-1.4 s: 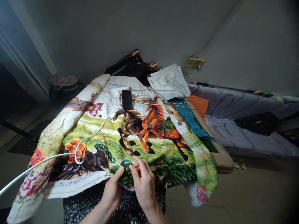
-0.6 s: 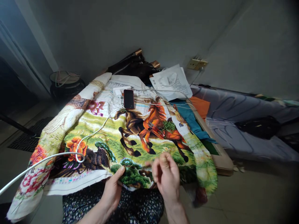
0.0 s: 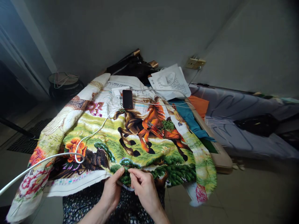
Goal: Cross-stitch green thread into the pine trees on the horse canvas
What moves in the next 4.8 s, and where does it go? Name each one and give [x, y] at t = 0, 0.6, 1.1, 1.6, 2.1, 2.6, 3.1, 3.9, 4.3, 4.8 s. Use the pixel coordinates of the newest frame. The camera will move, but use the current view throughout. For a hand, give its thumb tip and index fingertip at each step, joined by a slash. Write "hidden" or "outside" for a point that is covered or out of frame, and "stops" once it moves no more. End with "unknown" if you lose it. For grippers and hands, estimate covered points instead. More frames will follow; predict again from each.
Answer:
needle with green thread: [127, 170] [125, 173] [124, 172] [124, 172] [129, 164] [123, 163] [161, 147] [127, 170] [126, 170] [124, 173]
left hand: [123, 167]/[123, 166] [123, 166]/[123, 167] [123, 165]/[123, 167] [124, 165]/[123, 167] [123, 165]/[124, 163] [125, 170]/[122, 159] [124, 168]/[124, 165] [124, 169]/[123, 165] stops
right hand: [132, 173]/[125, 172] [126, 174]/[126, 179] [126, 173]/[124, 178] [127, 172]/[125, 178] [132, 163]/[131, 161] [127, 164]/[123, 164] [164, 145]/[162, 147] [131, 171]/[125, 171] [129, 171]/[126, 175] [126, 173]/[126, 178]

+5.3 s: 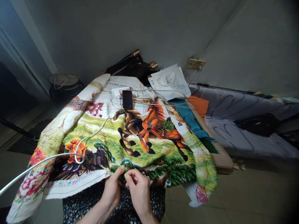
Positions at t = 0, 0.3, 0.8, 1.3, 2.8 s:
needle with green thread: [125, 172] [125, 172] [127, 166] [122, 161] [128, 169]
left hand: [124, 165]/[123, 167] [124, 166]/[123, 167] [123, 167]/[124, 164] [125, 170]/[120, 157] [124, 169]/[123, 164]
right hand: [127, 173]/[125, 178] [127, 173]/[125, 178] [130, 165]/[129, 161] [127, 162]/[119, 157] [132, 169]/[128, 171]

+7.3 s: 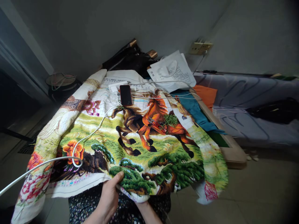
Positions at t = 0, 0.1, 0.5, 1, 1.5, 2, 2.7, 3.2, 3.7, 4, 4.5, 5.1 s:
needle with green thread: hidden hidden [123, 174] [153, 164] [127, 171] [127, 170] [124, 174] [126, 168] [154, 163] [129, 171] [127, 172] [126, 173]
right hand: [123, 179]/[122, 173] [122, 186]/[121, 179] [127, 182]/[120, 181] [153, 167]/[150, 175] [130, 173]/[125, 174] [130, 172]/[125, 175] [125, 175]/[124, 180] [128, 168]/[125, 168] [155, 158]/[152, 165] [131, 170]/[130, 175] [129, 174]/[123, 174] [126, 172]/[126, 177]

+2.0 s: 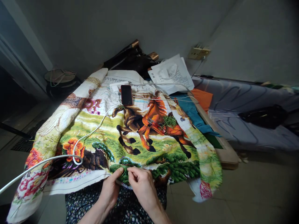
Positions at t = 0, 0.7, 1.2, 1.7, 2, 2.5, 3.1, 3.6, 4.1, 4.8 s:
needle with green thread: [127, 169] [124, 173] [126, 166] [155, 162] [130, 170] [127, 170] [127, 171] [124, 172] [127, 168] [149, 161]
right hand: [130, 171]/[125, 173] [125, 174]/[124, 178] [128, 167]/[125, 166] [157, 157]/[154, 163] [132, 169]/[130, 174] [130, 172]/[124, 173] [127, 171]/[126, 175] [126, 173]/[124, 178] [128, 169]/[126, 168] [157, 152]/[157, 154]

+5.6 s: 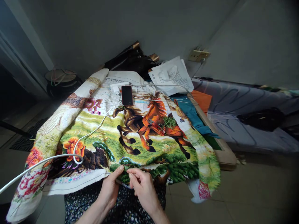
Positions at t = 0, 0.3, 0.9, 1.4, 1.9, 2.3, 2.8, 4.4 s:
needle with green thread: [127, 171] [126, 170] [125, 173] [124, 172] [124, 171] [125, 166] [143, 150] [127, 168]
right hand: [129, 171]/[125, 174] [129, 172]/[123, 174] [126, 173]/[125, 178] [126, 173]/[123, 177] [126, 172]/[123, 177] [128, 167]/[124, 168] [143, 153]/[140, 150] [131, 169]/[125, 174]

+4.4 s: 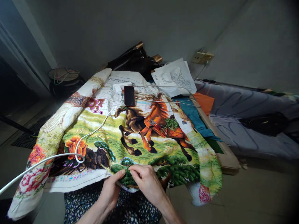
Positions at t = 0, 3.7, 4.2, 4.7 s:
needle with green thread: [128, 169] hidden [126, 167] [123, 203]

